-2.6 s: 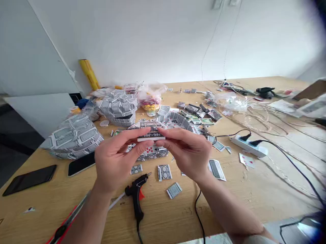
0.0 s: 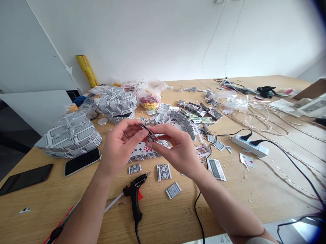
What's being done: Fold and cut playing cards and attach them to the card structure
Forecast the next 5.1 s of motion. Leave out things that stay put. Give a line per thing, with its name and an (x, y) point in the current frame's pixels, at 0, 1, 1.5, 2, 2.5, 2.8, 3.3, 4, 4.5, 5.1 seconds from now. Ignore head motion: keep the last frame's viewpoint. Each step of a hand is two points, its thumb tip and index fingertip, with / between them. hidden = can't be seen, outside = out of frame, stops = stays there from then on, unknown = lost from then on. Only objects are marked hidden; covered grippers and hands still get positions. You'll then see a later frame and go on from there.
folded playing card: (148, 132) (151, 129) (153, 131) (150, 131) (147, 136) (145, 139) (143, 137) (147, 139) (149, 142) (147, 142)
left hand: (150, 131)/(144, 125) (144, 129)/(146, 127) (148, 134)/(149, 128) (148, 136)/(150, 133) (140, 133)/(147, 135) (143, 135)/(148, 138) (134, 132)/(143, 138) (138, 136)/(146, 142) stops
right hand: (146, 145)/(144, 131) (152, 138)/(153, 127) (156, 136)/(155, 124) (157, 134)/(157, 127) (155, 139)/(158, 140) (156, 142)/(157, 148) (153, 143)/(162, 151) (157, 143)/(156, 149) (157, 144)/(161, 152) (155, 145)/(166, 151)

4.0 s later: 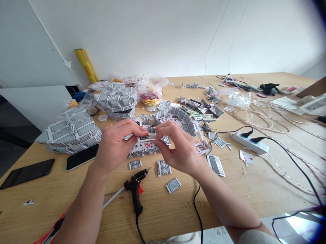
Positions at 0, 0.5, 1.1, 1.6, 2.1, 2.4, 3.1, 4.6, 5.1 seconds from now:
left hand: (140, 132)/(147, 138) (143, 132)/(150, 139) (141, 133)/(149, 139) (140, 133)/(147, 139) (139, 131)/(147, 133) (141, 132)/(149, 136) (139, 128)/(146, 129) (141, 129)/(150, 131) (137, 126)/(147, 131)
right hand: (158, 139)/(158, 144) (158, 140)/(163, 147) (157, 140)/(168, 147) (153, 143)/(171, 147) (161, 134)/(159, 140) (159, 134)/(156, 140) (158, 130)/(157, 135) (156, 130)/(158, 124) (156, 135)/(159, 129)

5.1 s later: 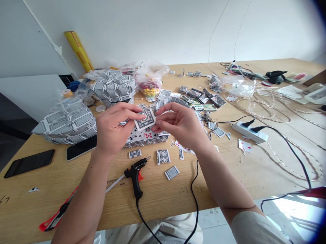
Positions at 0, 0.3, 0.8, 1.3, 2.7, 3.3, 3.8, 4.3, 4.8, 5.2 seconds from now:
folded playing card: (145, 119) (149, 120) (135, 112) (144, 118) (150, 126) (152, 128) stops
left hand: (135, 114)/(146, 119) (139, 114)/(148, 119) (124, 107)/(135, 110) (132, 110)/(144, 117) (151, 131)/(148, 127) (148, 135)/(149, 133) (149, 136)/(150, 133) (149, 137)/(150, 134) (148, 139)/(149, 137) (148, 139)/(149, 138)
right hand: (155, 124)/(158, 117) (160, 125)/(165, 120) (170, 117)/(169, 114) (150, 126)/(154, 130) (156, 131)/(154, 127) (159, 131)/(154, 131) (160, 132)/(155, 133) (160, 133)/(155, 133) (158, 134)/(155, 136) (160, 133)/(157, 136)

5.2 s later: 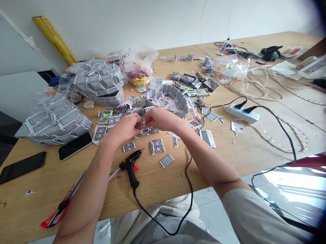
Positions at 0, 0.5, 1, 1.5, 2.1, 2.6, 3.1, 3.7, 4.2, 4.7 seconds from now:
folded playing card: (143, 121) (144, 123) (143, 122) (143, 123) (143, 123) (142, 124) (143, 125) (140, 123) (126, 114) (143, 126)
left hand: (140, 131)/(140, 130) (142, 131)/(141, 132) (142, 129)/(139, 127) (142, 130)/(141, 127) (142, 130)/(145, 128) (143, 131)/(143, 127) (144, 128)/(142, 128) (136, 123)/(137, 123) (126, 113)/(126, 119) (142, 131)/(143, 127)
right hand: (151, 124)/(148, 127) (151, 125)/(149, 128) (149, 126)/(149, 127) (150, 126)/(147, 127) (150, 127)/(148, 128) (149, 127)/(148, 128) (154, 116)/(148, 116) (148, 115)/(148, 118) (157, 120)/(153, 116) (155, 129)/(150, 127)

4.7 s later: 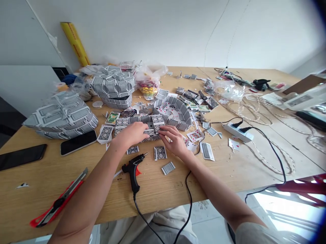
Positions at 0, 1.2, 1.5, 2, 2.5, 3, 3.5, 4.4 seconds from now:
right hand: (161, 135)/(157, 133) (160, 136)/(155, 134) (160, 136)/(160, 130) (159, 137)/(160, 129) (159, 138)/(160, 129) (159, 137)/(160, 128) (159, 137)/(160, 129) (156, 141)/(150, 138)

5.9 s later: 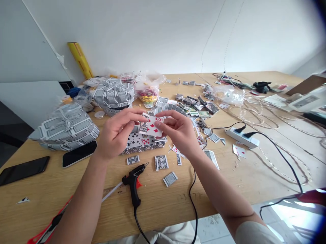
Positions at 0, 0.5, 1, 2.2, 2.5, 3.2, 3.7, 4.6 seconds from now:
folded playing card: (151, 126) (154, 123) (159, 120) (159, 126) (162, 125) (165, 125) (164, 123) (163, 128)
left hand: (134, 122)/(147, 122) (156, 136)/(158, 123) (153, 133)/(157, 126) (151, 124)/(158, 132) (154, 127)/(160, 131) (161, 130)/(163, 131) (163, 128)/(162, 133) (161, 131)/(154, 137)
right hand: (154, 123)/(155, 118) (158, 121)/(159, 118) (158, 127)/(166, 107) (157, 126)/(163, 123) (158, 126)/(162, 124) (159, 126)/(161, 122) (157, 124)/(158, 123) (152, 129)/(154, 124)

